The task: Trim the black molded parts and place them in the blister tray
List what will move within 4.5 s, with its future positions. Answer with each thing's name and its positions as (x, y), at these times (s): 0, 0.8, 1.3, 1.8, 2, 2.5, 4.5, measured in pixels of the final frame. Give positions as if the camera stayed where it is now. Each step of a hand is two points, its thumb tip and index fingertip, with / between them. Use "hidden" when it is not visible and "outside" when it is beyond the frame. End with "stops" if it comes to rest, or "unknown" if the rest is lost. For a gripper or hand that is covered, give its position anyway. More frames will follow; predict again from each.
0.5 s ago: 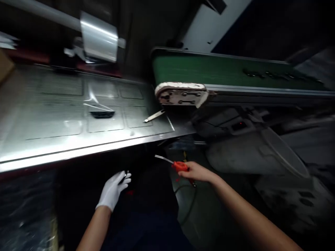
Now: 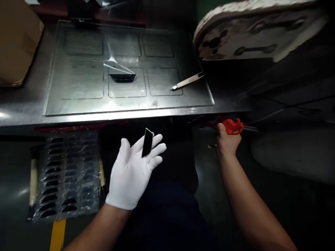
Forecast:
red air blow gun: (232, 126) (223, 124) stops
black molded part: (148, 142) (145, 144) (145, 143) (125, 152) (120, 151) (121, 153) (173, 104)
left hand: (127, 138)/(153, 135) (124, 138)/(150, 133) (127, 139)/(147, 136) (119, 138)/(137, 146) (113, 139)/(130, 135) (116, 140)/(136, 135) (112, 67)/(124, 65)
right hand: (221, 123)/(226, 122) (169, 133)/(166, 134) (162, 138)/(159, 140) (161, 144)/(157, 142) (145, 153)/(141, 147) (125, 158)/(125, 158) (190, 108)/(190, 116)

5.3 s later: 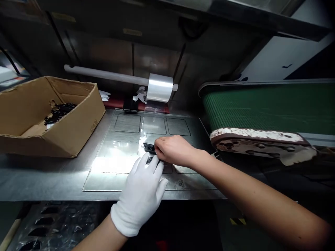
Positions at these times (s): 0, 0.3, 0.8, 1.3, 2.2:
cream craft knife: (215, 154) (211, 156) (204, 158) (147, 150) (194, 156)
left hand: (163, 177)/(167, 165) (160, 175)/(162, 178) (144, 165)/(148, 156) (140, 156)/(143, 149) (155, 164)/(159, 166)
right hand: (158, 148)/(159, 151) (162, 150)/(163, 149) (209, 161)/(205, 160) (152, 151)/(155, 154) (204, 162)/(198, 155)

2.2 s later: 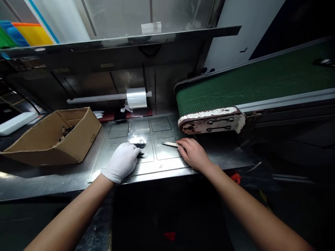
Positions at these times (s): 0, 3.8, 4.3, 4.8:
black molded part: hidden outside outside (167, 191)
black plastic sprue: hidden outside outside (176, 187)
right hand: (179, 147)/(175, 143) outside/(322, 94) outside (180, 185)/(183, 183)

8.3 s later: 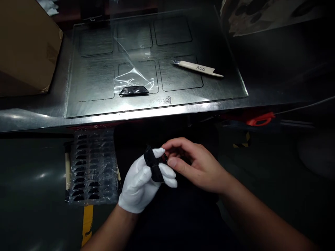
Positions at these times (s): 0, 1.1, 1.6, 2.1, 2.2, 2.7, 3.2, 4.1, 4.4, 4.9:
cream craft knife: (198, 68) (198, 68) (198, 68) (191, 60) (192, 71) (173, 155) (164, 157) (166, 171) stops
black molded part: (153, 165) hidden hidden (136, 162) (137, 160) (164, 165) (158, 169) (157, 174) (156, 174) (155, 176)
black plastic sprue: (166, 158) (42, 118) hidden hidden hidden hidden hidden hidden hidden hidden
right hand: (167, 163)/(161, 153) (54, 116)/(32, 123) (47, 87)/(47, 87) (197, 65)/(188, 58) (198, 76)/(187, 68) (183, 164)/(168, 158) (173, 166)/(165, 165) (177, 176)/(161, 168) (176, 174)/(161, 167) (174, 176)/(159, 168)

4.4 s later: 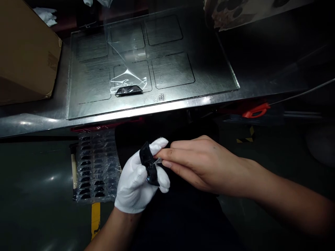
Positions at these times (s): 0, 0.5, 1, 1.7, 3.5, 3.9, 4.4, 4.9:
cream craft knife: (159, 161) (158, 163) (160, 155) (170, 139) (157, 137) (157, 151) (158, 153) (159, 156)
black molded part: (149, 165) (148, 166) (143, 161) (144, 157) (140, 159) (125, 156) (127, 156) (129, 157)
left hand: (145, 165)/(156, 144) (142, 163)/(155, 145) (134, 159)/(152, 142) (138, 156)/(151, 139) (139, 158)/(147, 150) (124, 158)/(128, 144) (130, 158)/(130, 146) (135, 160)/(131, 149)
right hand: (168, 164)/(155, 159) (165, 166)/(154, 161) (164, 160)/(155, 162) (172, 145)/(156, 137) (166, 146)/(168, 138) (161, 159)/(159, 153) unknown

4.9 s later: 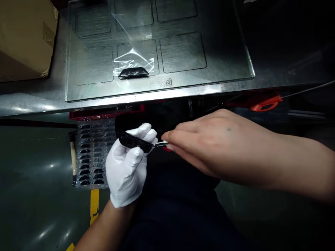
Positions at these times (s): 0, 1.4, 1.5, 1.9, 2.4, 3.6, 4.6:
red air blow gun: (266, 104) (252, 141) (251, 143) (201, 140) (204, 139) (276, 94) (276, 94)
cream craft knife: (163, 144) (236, 56) stops
black molded part: (133, 73) (133, 73) (133, 73) (133, 73) (133, 73) (133, 73) (140, 74)
black molded part: (134, 141) (161, 128) (161, 130) hidden hidden (125, 119) (153, 7)
left hand: (140, 144)/(137, 133) (159, 125)/(160, 125) (161, 125)/(162, 126) (167, 132)/(166, 130) unknown

